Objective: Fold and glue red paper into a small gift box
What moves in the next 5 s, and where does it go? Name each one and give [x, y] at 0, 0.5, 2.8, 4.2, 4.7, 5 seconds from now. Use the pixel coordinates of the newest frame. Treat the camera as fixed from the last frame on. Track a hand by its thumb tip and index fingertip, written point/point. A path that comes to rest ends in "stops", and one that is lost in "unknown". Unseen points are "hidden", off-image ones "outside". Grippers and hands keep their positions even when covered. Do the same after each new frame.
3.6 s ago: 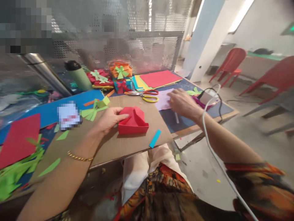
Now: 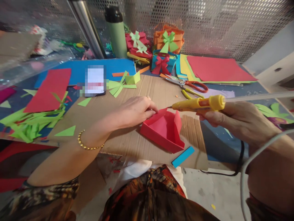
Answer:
red folded paper box: [163, 130] [163, 131] [169, 132] [170, 134] stops
yellow hot glue gun: [200, 104] [217, 103] hidden hidden [180, 110] [182, 110]
left hand: [154, 113]/[156, 118] [159, 114]/[156, 119] [157, 123]/[162, 122] [153, 120]/[161, 123] stops
right hand: [203, 114]/[198, 118] [219, 111]/[207, 119] unknown

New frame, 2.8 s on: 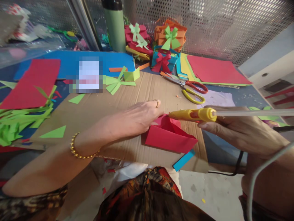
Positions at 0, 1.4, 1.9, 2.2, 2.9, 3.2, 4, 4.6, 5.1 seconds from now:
yellow hot glue gun: hidden hidden [188, 112] [189, 112] [205, 103] [194, 105] [188, 107] [220, 101] [212, 115]
left hand: [157, 124]/[162, 123] [154, 121]/[161, 123] [156, 121]/[163, 124] [155, 122]/[163, 123] [160, 123]/[165, 124] [159, 121]/[161, 126] [166, 123]/[165, 125] [158, 127]/[168, 130] [159, 126]/[166, 132]

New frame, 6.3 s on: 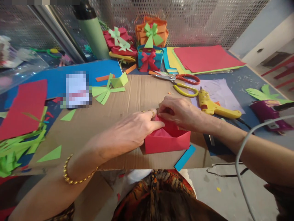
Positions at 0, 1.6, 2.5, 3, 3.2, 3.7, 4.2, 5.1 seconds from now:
red folded paper box: [167, 136] [167, 133] [167, 137] [166, 138] [165, 140] [161, 138] [162, 138] [165, 134]
left hand: [156, 127]/[160, 134] [146, 123]/[151, 132] [153, 125]/[146, 128] [155, 127]/[150, 129] [158, 125]/[159, 131] [157, 125]/[161, 132] [158, 128]/[163, 133] [151, 129]/[149, 134]
right hand: [161, 113]/[161, 116] [177, 115]/[187, 133] [170, 130]/[172, 135] [170, 129]/[177, 130] [171, 128]/[175, 131] [168, 122]/[172, 126] [167, 122]/[167, 120] [165, 119]/[170, 119]

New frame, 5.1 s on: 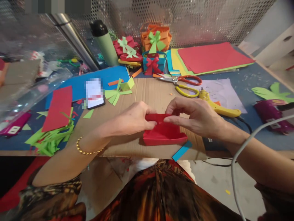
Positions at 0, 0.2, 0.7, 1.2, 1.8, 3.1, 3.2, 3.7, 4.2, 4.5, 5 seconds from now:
red folded paper box: [164, 130] [165, 129] [169, 136] [171, 130] [175, 124] [179, 107] [179, 107] [170, 89] [167, 86] [165, 83] [163, 86]
left hand: [152, 126]/[151, 130] [153, 125]/[150, 130] [156, 134]/[153, 137] [164, 124]/[161, 122] [177, 108]/[170, 111] [176, 117]/[178, 106] [175, 116]/[176, 107] [168, 97]/[160, 91] [167, 94]/[160, 84] [164, 92]/[157, 85] [164, 95]/[157, 86]
right hand: [163, 118]/[169, 117] [162, 125]/[167, 117] [171, 130]/[174, 132] [163, 130]/[171, 131] [171, 123]/[177, 122] [176, 107]/[182, 110] [175, 107]/[181, 110] [193, 102]/[174, 94] [184, 98]/[180, 97] [185, 94]/[184, 89] [187, 92]/[194, 92]

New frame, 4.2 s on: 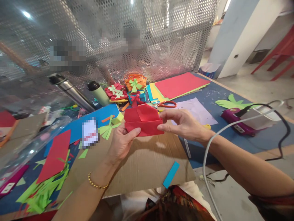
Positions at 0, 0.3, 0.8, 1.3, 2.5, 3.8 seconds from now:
red folded paper box: [143, 120] [141, 118] [140, 121] [143, 125] [147, 128] [146, 130]
left hand: [143, 127]/[140, 118] [141, 126]/[137, 119] [142, 127]/[137, 120] [143, 130]/[141, 125] [151, 142]/[152, 134] [148, 131]/[149, 123]
right hand: [154, 128]/[156, 125] [154, 126]/[157, 119] [158, 122]/[162, 121] [160, 123]/[161, 121] [156, 130]/[155, 119] [150, 133]/[157, 134]

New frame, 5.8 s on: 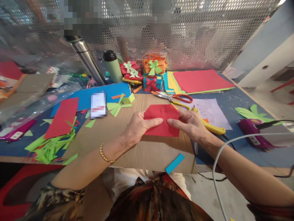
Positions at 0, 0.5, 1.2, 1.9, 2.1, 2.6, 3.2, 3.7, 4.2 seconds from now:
red folded paper box: [162, 120] [164, 122] [167, 121] [165, 119] [164, 122] [167, 122] [163, 118] [166, 125] [165, 129]
left hand: [167, 120]/[164, 115] [168, 121]/[165, 117] [166, 120]/[164, 120] [163, 118]/[161, 114] [160, 116]/[159, 111] [153, 114]/[158, 116] [159, 113]/[156, 105] [164, 120]/[163, 112] [163, 121]/[159, 130]
right hand: [166, 120]/[166, 124] [164, 122]/[163, 119] [166, 119]/[167, 118] [167, 116]/[168, 111] [167, 116]/[168, 113] [172, 116]/[171, 116] [179, 110]/[171, 103] [168, 115]/[172, 123] [168, 116]/[170, 125]

